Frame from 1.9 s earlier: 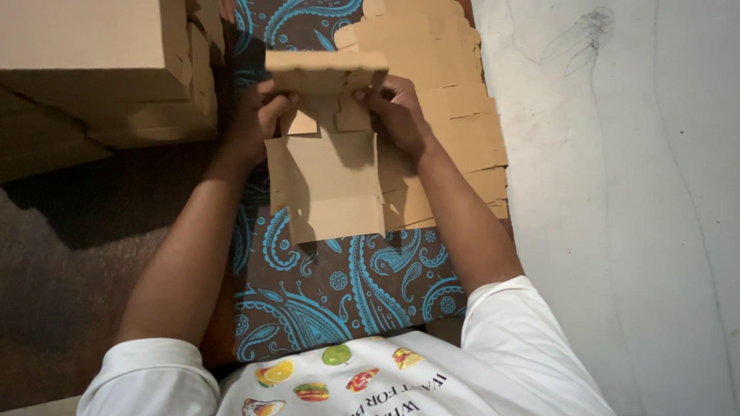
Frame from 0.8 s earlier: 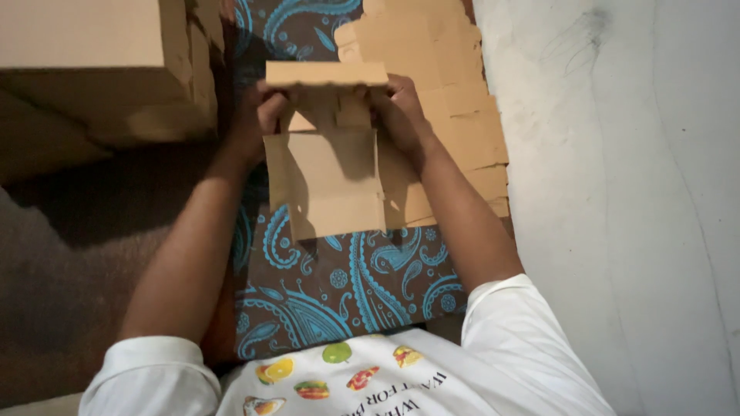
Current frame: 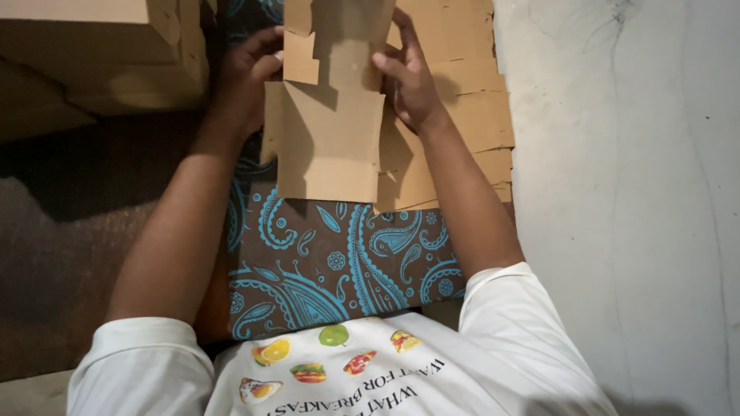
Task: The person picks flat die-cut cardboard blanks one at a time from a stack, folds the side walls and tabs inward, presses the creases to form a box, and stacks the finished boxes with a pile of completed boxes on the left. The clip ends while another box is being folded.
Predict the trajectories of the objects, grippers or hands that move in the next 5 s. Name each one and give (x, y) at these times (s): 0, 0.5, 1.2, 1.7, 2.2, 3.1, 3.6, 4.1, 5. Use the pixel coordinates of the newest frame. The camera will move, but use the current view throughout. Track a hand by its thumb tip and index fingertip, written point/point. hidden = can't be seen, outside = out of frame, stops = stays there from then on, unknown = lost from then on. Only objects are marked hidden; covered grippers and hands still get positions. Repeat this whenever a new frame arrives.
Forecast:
brown die-cut cardboard box blank: (332, 95) (342, 96) (331, 120) (328, 115) (328, 118) (323, 113) (321, 118) (324, 120) (323, 113)
left hand: (278, 62)/(288, 32) (297, 120)/(285, 57) (297, 152)/(298, 143) (285, 160)/(271, 164) (291, 214)/(293, 204) (293, 192)/(300, 183) (292, 197)/(304, 187) (297, 191)/(297, 148) (292, 199)/(302, 169)
right hand: (374, 66)/(387, 12) (367, 62)/(406, 2) (359, 136)/(375, 111) (383, 192)/(374, 181) (362, 239)/(347, 203) (363, 182)/(353, 164) (358, 190)/(343, 177) (347, 188)/(347, 145) (353, 186)/(341, 162)

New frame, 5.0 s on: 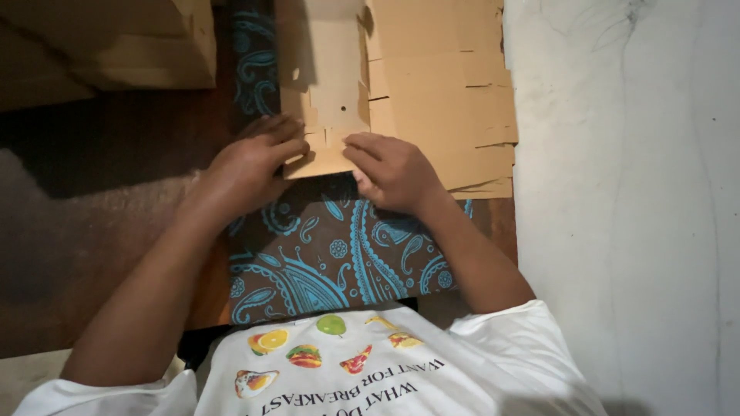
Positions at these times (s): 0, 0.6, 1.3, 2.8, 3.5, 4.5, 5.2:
brown die-cut cardboard box blank: (325, 95) (319, 86) (319, 94) (320, 117) (319, 113) (326, 120) (324, 132)
left hand: (290, 184)/(301, 154) (288, 145)/(288, 144) (297, 122)/(279, 107) (298, 129)/(270, 110) (284, 132)/(278, 109) (315, 114)/(302, 79) (319, 132)/(301, 96)
right hand: (355, 174)/(342, 148) (352, 150)/(359, 148) (354, 119)/(363, 97) (352, 145)/(370, 93) (341, 142)/(350, 118) (355, 82)/(344, 74) (345, 126)/(346, 107)

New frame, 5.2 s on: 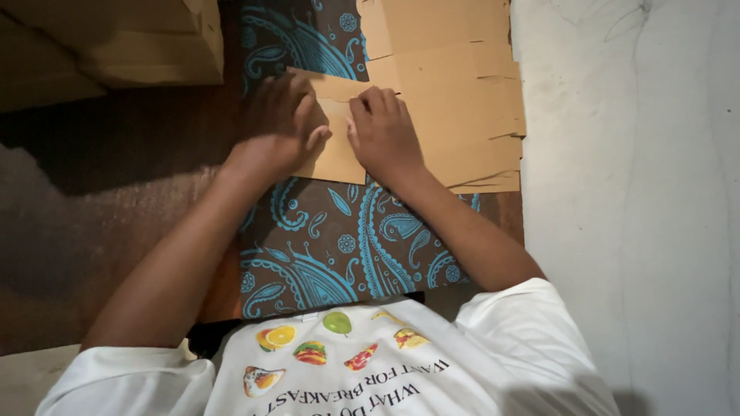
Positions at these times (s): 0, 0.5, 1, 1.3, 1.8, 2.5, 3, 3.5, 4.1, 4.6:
brown die-cut cardboard box blank: (331, 128) (330, 125) (324, 174) (327, 197) (329, 203) (329, 204) (321, 206) (326, 203) (340, 217) (330, 201)
left hand: (326, 128)/(308, 91) (329, 137)/(308, 92) (316, 207)/(324, 195) (321, 240)/(330, 227) (319, 251)/(318, 234) (318, 218)/(299, 169) (291, 218)/(292, 170) (292, 214)/(301, 168) (314, 228)/(343, 171) (316, 214)/(347, 166)
right hand: (352, 123)/(354, 103) (349, 106)/(340, 74) (352, 160)/(314, 143) (339, 198)/(314, 174) (326, 225)/(307, 184) (328, 230)/(344, 165) (348, 217)/(324, 172) (366, 203)/(338, 172) (376, 210)/(350, 177) (371, 189)/(331, 170)

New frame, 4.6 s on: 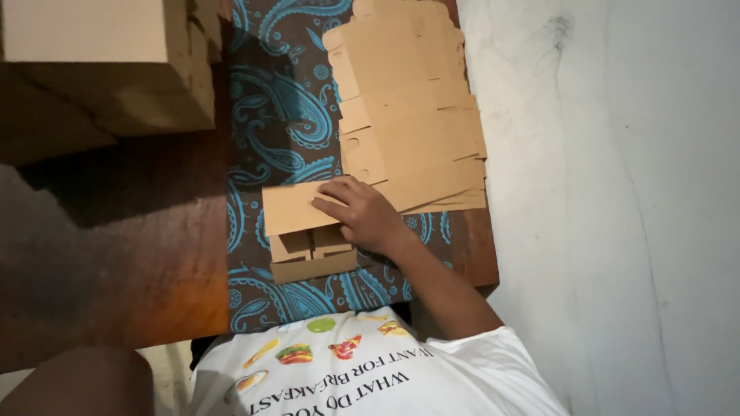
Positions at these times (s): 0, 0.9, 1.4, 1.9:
brown die-cut cardboard box blank: (309, 229) (299, 227) (288, 206) (297, 195)
left hand: (281, 239)/(306, 194) (183, 287)/(216, 248) (284, 292)/(285, 243) (301, 324)/(300, 280)
right hand: (348, 215)/(308, 200) (340, 213)/(311, 188) (320, 257)/(309, 214) (314, 305)/(309, 285)

